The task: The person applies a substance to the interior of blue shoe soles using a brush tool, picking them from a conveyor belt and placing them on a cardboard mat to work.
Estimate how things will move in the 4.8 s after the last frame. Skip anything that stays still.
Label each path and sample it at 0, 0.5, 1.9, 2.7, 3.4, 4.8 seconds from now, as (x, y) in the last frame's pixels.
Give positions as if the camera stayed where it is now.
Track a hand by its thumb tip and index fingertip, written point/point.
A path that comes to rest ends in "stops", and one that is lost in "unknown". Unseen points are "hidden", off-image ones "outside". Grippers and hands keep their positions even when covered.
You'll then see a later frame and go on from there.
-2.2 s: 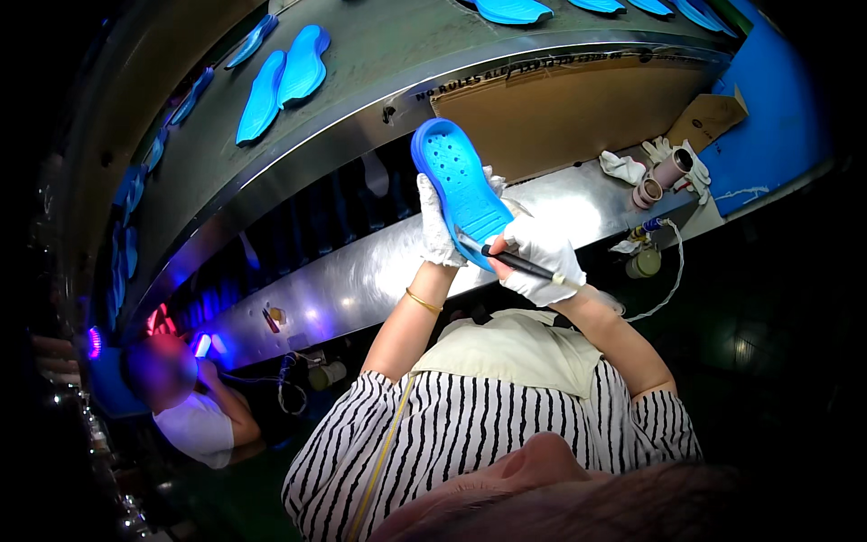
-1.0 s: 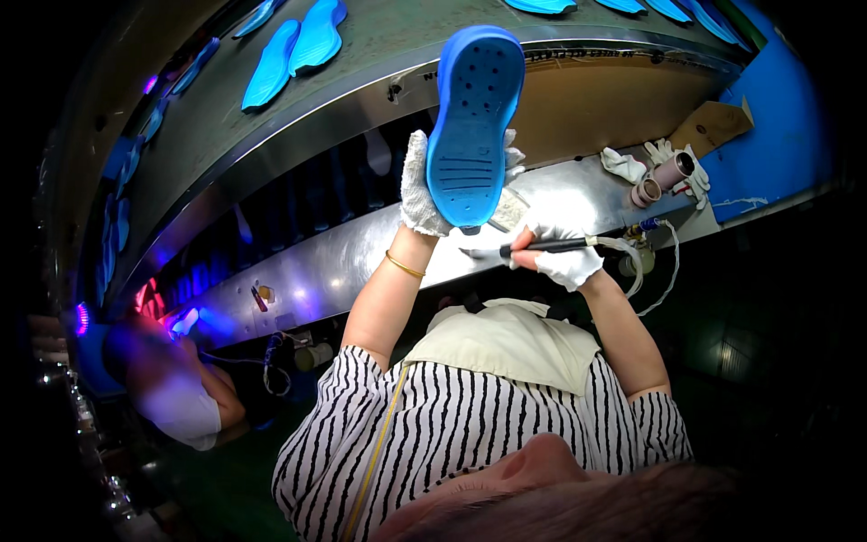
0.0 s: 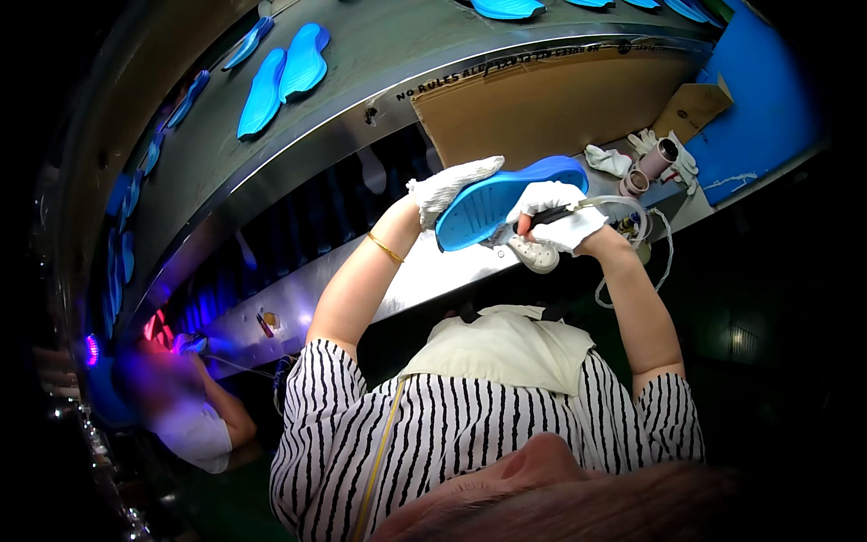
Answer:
black brush tool with hose: (542, 217) (532, 213) (568, 182) (539, 203) (578, 194) (500, 255)
blue shoe sole: (504, 201) (485, 152) (439, 88) (431, 23) stops
blue shoe sole: (303, 62) (303, 62) (303, 62) (303, 62) (276, 103) (460, 241)
blue shoe sole: (263, 93) (263, 93) (263, 93) (235, 100) hidden (244, 103)
left hand: (497, 162)/(508, 183) (434, 142)/(496, 141) (378, 78)/(459, 69) (253, 120)/(237, 125) (173, 122)/(203, 113) (397, 188)/(469, 182)
right hand: (524, 238)/(525, 232) (509, 218)/(511, 206) (550, 182)/(550, 176) (520, 212)/(522, 202) (556, 194)/(562, 183) (481, 252)/(483, 244)

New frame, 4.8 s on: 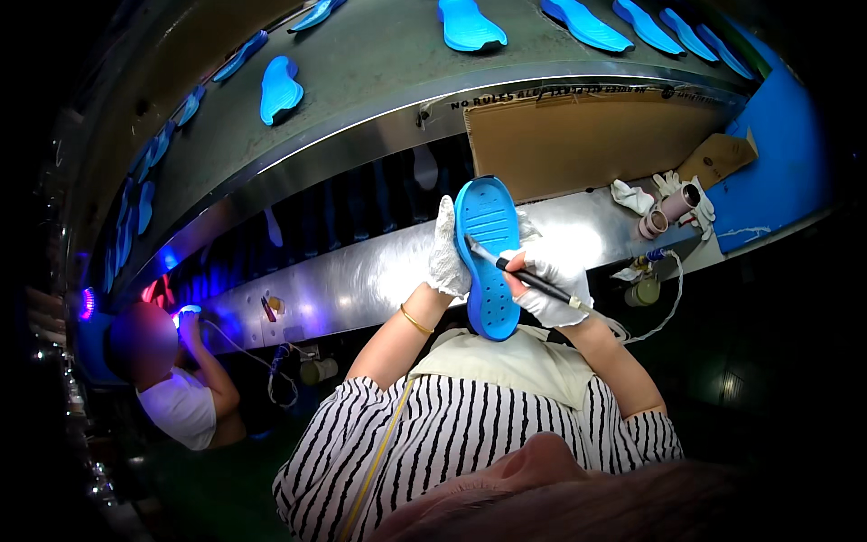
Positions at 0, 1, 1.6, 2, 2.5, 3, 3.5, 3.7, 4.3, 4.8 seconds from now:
black brush tool with hose: (528, 278) (537, 282) (551, 267) (547, 254) (561, 253) (583, 234) (552, 246) (545, 268) (566, 255) (549, 280)
blue shoe sole: (489, 257) (447, 192) (515, 207) (506, 213) (491, 198) (496, 229) (515, 235) (501, 222) (510, 197) (497, 175)
left hand: (436, 197)/(504, 201) (376, 207)/(488, 167) (492, 183)/(527, 188) (516, 168)/(520, 181) (491, 155)/(505, 175) (470, 207)/(506, 209) (475, 198)/(526, 197) (455, 193)/(517, 190) (449, 195)/(524, 181) (441, 183)/(514, 166)
right hand: (510, 272)/(514, 265) (515, 289)/(520, 278) (531, 287)/(533, 276) (528, 274)/(528, 262) (547, 263)/(548, 256) (556, 229)/(571, 222) (537, 244)/(546, 232) (524, 270)/(528, 256) (541, 256)/(552, 246) (521, 284)/(527, 274)

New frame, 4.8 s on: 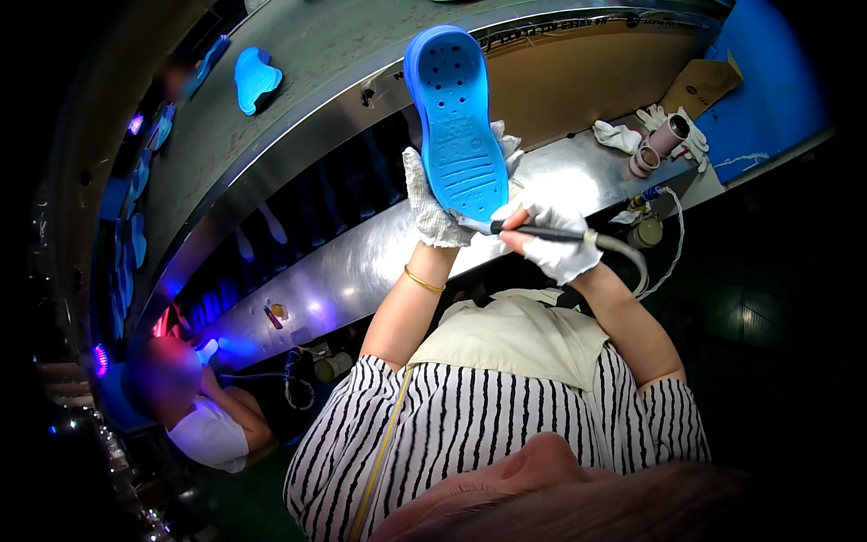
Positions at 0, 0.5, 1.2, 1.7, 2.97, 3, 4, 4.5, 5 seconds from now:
black brush tool with hose: (534, 230) (540, 229) (552, 212) (543, 209) (566, 163) (554, 170) (590, 156) (555, 188) (569, 174)
blue shoe sole: (457, 129) (466, 122) (491, 121) (525, 166) (512, 147) (510, 145) outside outside outside
blue shoe sole: (256, 79) (256, 79) (256, 79) (256, 79) (256, 79) (256, 79) (256, 79) (270, 55) (276, 182)
left hand: (399, 149)/(476, 118) (405, 128)/(486, 114) (422, 106)/(503, 113) (499, 125)/(516, 145) (452, 141)/(503, 135) (452, 140)/(503, 134) (345, 15)/outside (292, 92)/(283, 74) (140, 209)/(189, 206)
right hand: (505, 239)/(509, 228) (519, 241)/(522, 234) (530, 223)/(535, 214) (528, 230)/(525, 222) (532, 164)/(533, 160) (529, 164)/(529, 159) (564, 154)/(568, 147) (533, 197)/(536, 182) (544, 178)/(548, 163)

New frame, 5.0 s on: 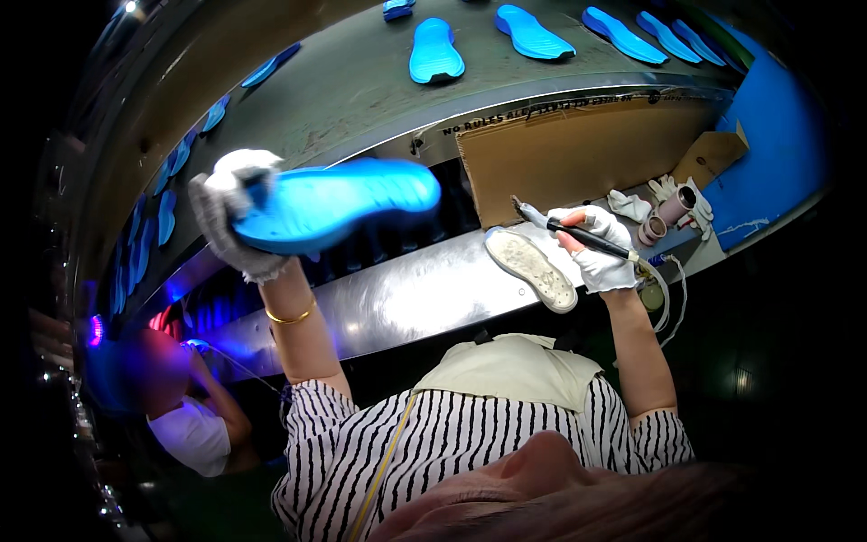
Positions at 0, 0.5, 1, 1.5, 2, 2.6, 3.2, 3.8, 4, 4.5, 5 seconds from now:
black brush tool with hose: (580, 234) (556, 243) (542, 265) (553, 304) (531, 303) (537, 289) (533, 295) (548, 273) (576, 260) (579, 239) (540, 296)
blue shoe sole: (336, 205) (494, 279) (505, 267) (492, 293) (462, 240) (455, 220) (509, 237) (499, 240) (472, 192) (519, 263) (506, 248)
left hand: (200, 194)/(249, 206) (433, 219)/(495, 211) (452, 214)/(507, 215) (448, 241)/(507, 246) (413, 239)/(499, 220) (402, 240)/(492, 196) (513, 209)/(515, 214) (508, 200)/(513, 210) (414, 172)/(465, 161) (488, 236)/(532, 234) (457, 222)/(516, 213)
right hand: (557, 237)/(563, 224) (532, 242)/(547, 232) (518, 261)/(527, 249) (530, 309)/(536, 299) (509, 307)/(513, 297) (519, 298)/(519, 291) (519, 310)/(518, 304) (537, 290)/(536, 282) (553, 274)/(557, 267) (555, 237)/(569, 229) (526, 291)/(530, 273)

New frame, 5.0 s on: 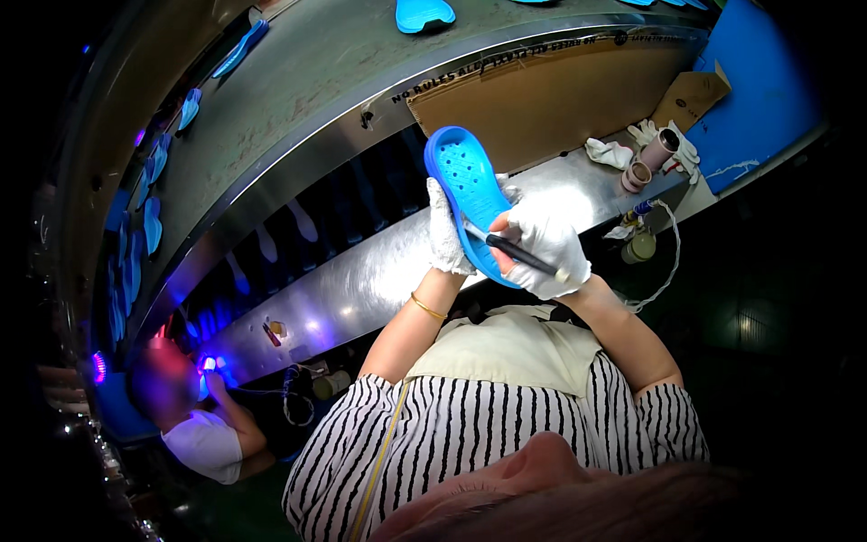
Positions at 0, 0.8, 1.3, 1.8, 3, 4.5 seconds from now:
black brush tool with hose: (515, 251) (527, 254) (534, 236) (533, 269) (548, 225) (519, 262)
blue shoe sole: (474, 203) (467, 166) (443, 157) (449, 142) (520, 192) (449, 185)
left hand: (425, 183)/(487, 168) (410, 178)/(483, 155) (389, 176)/(464, 142) (391, 149)/(475, 136) (495, 154)/(512, 182) (414, 185)/(464, 176)
right hand: (500, 247)/(502, 227) (502, 260)/(508, 249) (506, 250)/(510, 236) (510, 281)/(511, 274) (533, 240)/(534, 232) (506, 269)/(499, 262)

